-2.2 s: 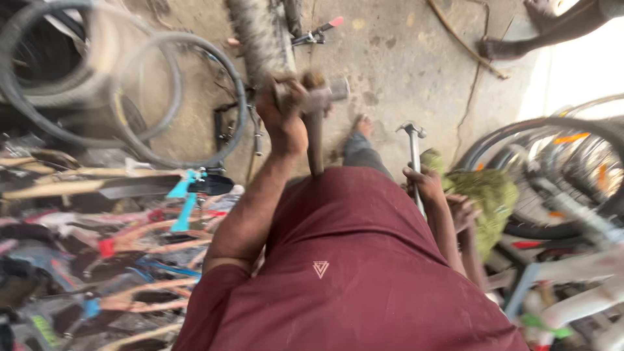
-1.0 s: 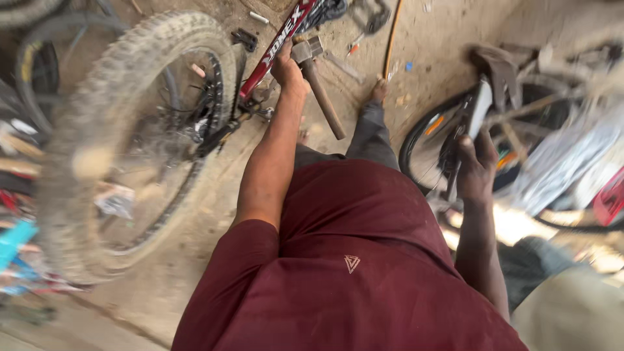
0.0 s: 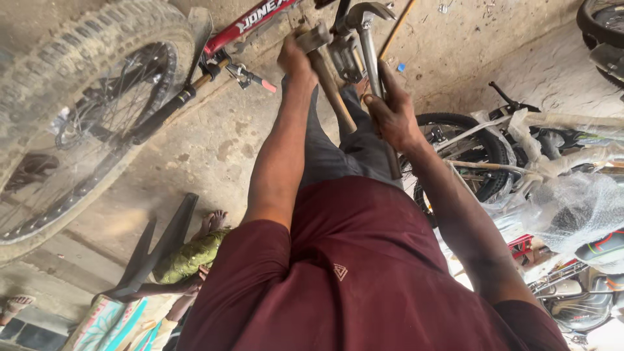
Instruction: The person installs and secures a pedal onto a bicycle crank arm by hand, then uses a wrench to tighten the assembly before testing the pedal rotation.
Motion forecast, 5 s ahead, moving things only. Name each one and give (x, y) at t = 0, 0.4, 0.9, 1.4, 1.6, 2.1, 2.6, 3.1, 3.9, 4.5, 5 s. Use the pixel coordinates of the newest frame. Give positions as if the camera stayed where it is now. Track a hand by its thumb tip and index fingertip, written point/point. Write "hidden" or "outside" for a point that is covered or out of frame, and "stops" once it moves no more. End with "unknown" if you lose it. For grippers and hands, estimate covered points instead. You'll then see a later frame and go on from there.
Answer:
wooden-handled hammer: (325, 73) (330, 80) (321, 72) (330, 78) (304, 113) (327, 105) (349, 94) (371, 71) hidden hidden (371, 115)
steel claw hammer: (373, 73) (519, 100) (395, 60) (416, 120) (368, 78) (418, 108) (406, 107) (419, 103) (422, 122) (410, 101) (417, 88)
left hand: (291, 35)/(303, 34) (294, 42)/(301, 37) (289, 28)/(296, 25) (287, 40)/(295, 35) (277, 64)/(285, 59) (301, 60)/(308, 60) (323, 43)/(338, 54) (340, 13)/(350, 13) outside outside (332, 83)/(338, 76)
right hand: (380, 99)/(396, 60) (489, 83)/(485, 74) (401, 94)/(418, 60) (395, 93)/(402, 67) (377, 104)/(382, 80) (416, 128)/(435, 100) (407, 133)/(431, 101) (417, 144)/(445, 117) (415, 117)/(423, 96) (411, 91)/(409, 77) (414, 103)/(412, 92)

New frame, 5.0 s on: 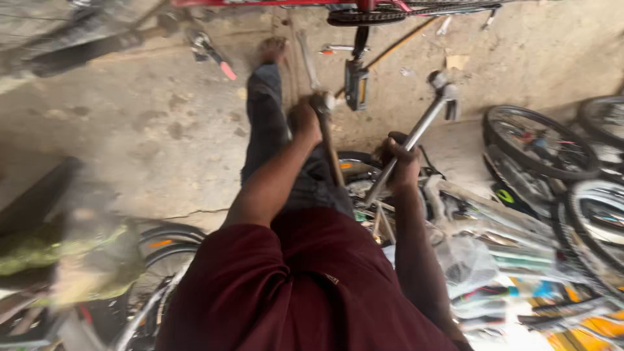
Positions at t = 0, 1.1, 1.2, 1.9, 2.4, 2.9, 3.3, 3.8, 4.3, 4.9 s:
wooden-handled hammer: (328, 137) hidden hidden hidden (322, 62) stops
steel claw hammer: (419, 132) (322, 58) (322, 48) (306, 30) stops
large open-ended wrench: (308, 60) (308, 60) (308, 60) (275, 59) (253, 58) (345, 154) (376, 162) (433, 114) (524, 97) (518, 79)
worn grey pedal: (356, 86) (356, 86) (356, 86) (356, 86) (356, 86) (356, 86) (386, 83) (405, 79) (422, 73) (429, 69)
bicycle crank arm with chainring: (363, 23) (363, 23) (363, 23) (363, 23) (363, 23) (363, 23) (372, 21) (372, 19) (384, 21) (384, 24)
left hand: (310, 93)/(318, 89) (286, 133)/(286, 137) (285, 135)/(285, 139) (274, 113)/(276, 119) (270, 120)/(274, 117) (275, 136)/(273, 136) (290, 111)/(287, 105) (317, 84)/(313, 80) (348, 75)/(345, 72) (355, 68)/(354, 60)
right hand: (391, 141)/(390, 131) (317, 75)/(327, 73) (316, 64)/(330, 60) unknown

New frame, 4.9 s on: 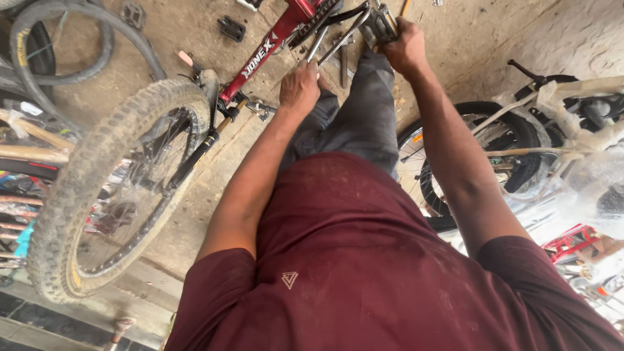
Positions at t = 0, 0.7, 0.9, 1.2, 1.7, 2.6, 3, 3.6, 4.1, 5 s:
large open-ended wrench: (341, 41) (353, 19) (355, 24) (355, 31) (348, 32) (302, 92) (374, 104) (454, 15) outside outside
worn grey pedal: (379, 26) (389, 5) (389, 10) (388, 4) (377, 12) (392, 8) (371, 55) (390, 21) (386, 29) (372, 39)
left hand: (316, 74)/(313, 68) (333, 47)/(332, 34) (335, 55)/(331, 43) (335, 63)/(328, 57) (327, 57)/(327, 35) (289, 114)/(285, 114) (360, 131)/(356, 130) (396, 9)/(392, 15) (387, 25)/(377, 26) (378, 35)/(366, 40)
right hand: (377, 46)/(385, 34) (392, 16)/(399, 1) (389, 18)/(399, 6) (386, 10)/outside (371, 15)/(383, 13) (385, 21)/outside (372, 97)/(366, 107) (467, 56)/(466, 32) outside outside

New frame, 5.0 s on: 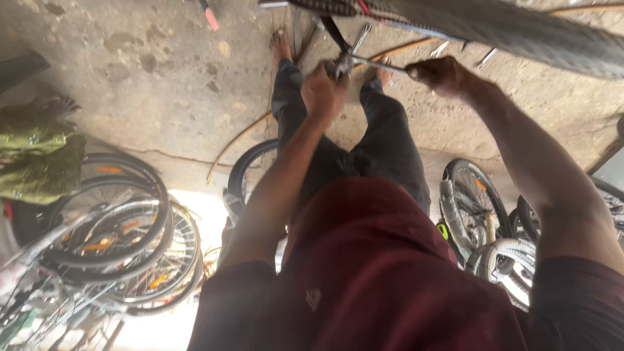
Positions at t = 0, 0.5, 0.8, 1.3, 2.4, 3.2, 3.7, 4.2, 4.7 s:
large open-ended wrench: (382, 65) (416, 54) (370, 52) (293, 52) (395, 84) (336, 72) (330, 46) (379, 92) (560, 94)
worn grey pedal: (337, 68) (373, 35) (328, 40) (256, 48) (362, 79) (310, 66) (305, 53) (184, 76) (135, 17)
bicycle crank arm with chainring: (331, 25) outside (341, 28) (306, 1) (332, 11) (310, 7) (314, 10) stops
left hand: (344, 74)/(333, 67) (375, 49)/(370, 37) (351, 44)/(348, 46) (264, 48)/(257, 47) (365, 80)/(356, 77) (303, 72)/(295, 63) (308, 48)/(306, 49) (183, 66)/(183, 71) (136, 19)/(126, 22)
right hand: (408, 71)/(402, 70) (439, 80)/(434, 77) (377, 62)/(374, 53) (329, 81)/(325, 70) (415, 106)/(412, 94) (361, 97)/(355, 81) (349, 64)/(351, 60) (376, 104)/(373, 90) (510, 114)/(540, 93)

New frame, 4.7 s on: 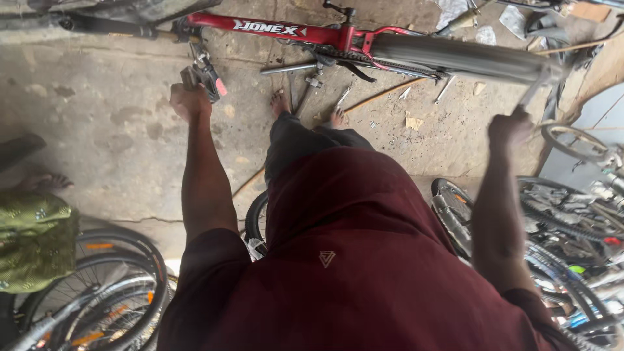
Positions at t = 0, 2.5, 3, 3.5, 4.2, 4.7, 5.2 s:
large open-ended wrench: (529, 96) hidden hidden (464, 49) (406, 107) (394, 119) (400, 124)
worn grey pedal: (198, 82) (265, 23) (265, 23) hidden hidden hidden hidden
black pedal with orange reflectors: hidden outside outside outside (362, 139) (356, 116) (360, 116)
bicycle crank arm with chainring: (346, 63) (346, 63) (346, 63) (346, 63) (346, 63) (362, 73) (370, 71)
left hand: (198, 84)/(188, 87) outside outside outside (364, 121)/(365, 114) (351, 84)/(358, 75) (351, 84)/(357, 88)

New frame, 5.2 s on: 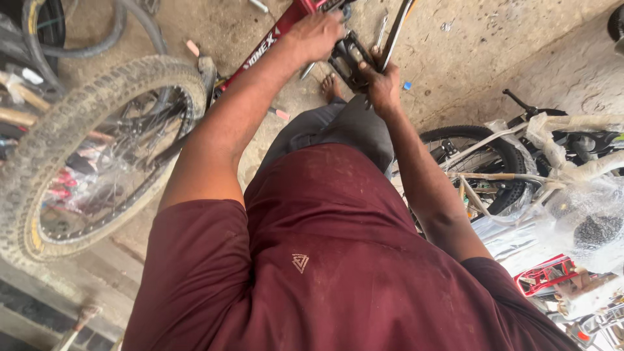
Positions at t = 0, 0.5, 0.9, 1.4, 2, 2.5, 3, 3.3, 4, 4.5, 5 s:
large open-ended wrench: (395, 34) (396, 36) (396, 34) (389, 37) (386, 31) (386, 29) (383, 30) (384, 31) (380, 37) (398, 44) (395, 28)
left hand: (322, 41)/(332, 38) (330, 38)/(336, 36) (324, 46)/(325, 36) (345, 40)/(341, 35) (344, 33)/(342, 36) (345, 34)/(341, 31) (346, 35)/(342, 42) (346, 33)/(343, 40) (343, 35)/(339, 46) (343, 31)/(344, 41) (344, 31)/(343, 39)
right hand: (360, 65)/(360, 59) (359, 71)/(373, 55) (358, 65)/(363, 55) (361, 65)/(357, 65) (362, 62)/(357, 63) (359, 62)/(356, 68) (359, 64)/(356, 71) (362, 61)/(356, 68) (361, 57)/(353, 64) (372, 68)/(362, 66) (370, 65)/(365, 60)

